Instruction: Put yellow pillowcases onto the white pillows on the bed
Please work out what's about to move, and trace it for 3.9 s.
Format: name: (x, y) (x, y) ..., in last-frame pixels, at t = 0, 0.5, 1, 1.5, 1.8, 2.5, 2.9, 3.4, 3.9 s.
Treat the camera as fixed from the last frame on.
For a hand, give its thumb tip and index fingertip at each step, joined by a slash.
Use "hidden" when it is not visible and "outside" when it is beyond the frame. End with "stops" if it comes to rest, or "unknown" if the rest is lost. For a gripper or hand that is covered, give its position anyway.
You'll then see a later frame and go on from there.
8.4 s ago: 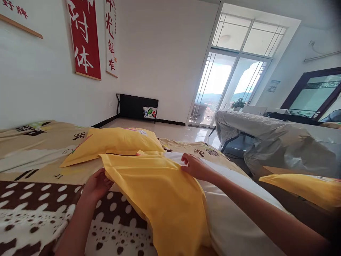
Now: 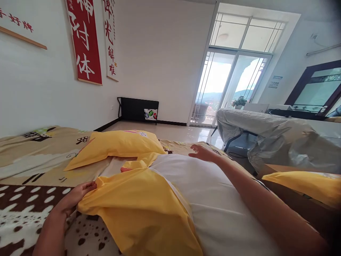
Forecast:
yellow pillowcase: (141, 206) (136, 198) (130, 198) (120, 198) (123, 202) (125, 193) (129, 189) (138, 174) (148, 176)
white pillow with black stripe: (216, 203) (219, 199) (232, 200) (267, 219) (264, 218) (233, 205) (233, 204) (228, 199) (234, 199)
left hand: (100, 188)/(98, 186) (99, 179)/(94, 178) unknown
right hand: (187, 160)/(188, 157) (199, 153)/(200, 153) (214, 172)/(202, 163) (206, 202)/(190, 186) (191, 181)/(176, 157) (179, 183)/(165, 179) (176, 189)/(161, 186) (179, 171)/(172, 169) (175, 174)/(166, 170)

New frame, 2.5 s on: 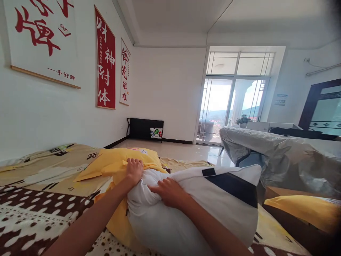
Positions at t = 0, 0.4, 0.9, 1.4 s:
yellow pillowcase: (117, 199) (120, 195) (128, 183) (136, 185)
white pillow with black stripe: (194, 210) (195, 209) (199, 210) (203, 209)
left hand: (139, 165)/(139, 165) (145, 162)/(146, 161) (161, 178)/(161, 177) (164, 189)/(167, 189)
right hand: (161, 194)/(150, 190) (158, 199)/(146, 195) (166, 185)/(160, 183) (161, 187)/(155, 183)

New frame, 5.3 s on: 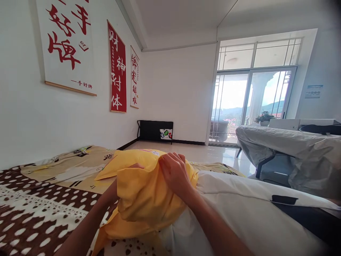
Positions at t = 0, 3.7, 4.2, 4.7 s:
yellow pillowcase: (150, 196) (146, 189) (145, 189) (154, 181)
white pillow with black stripe: (240, 217) (236, 211) stops
right hand: (161, 161)/(162, 167) (138, 168)/(134, 170) (141, 162)/(141, 171) (131, 175)/(126, 173)

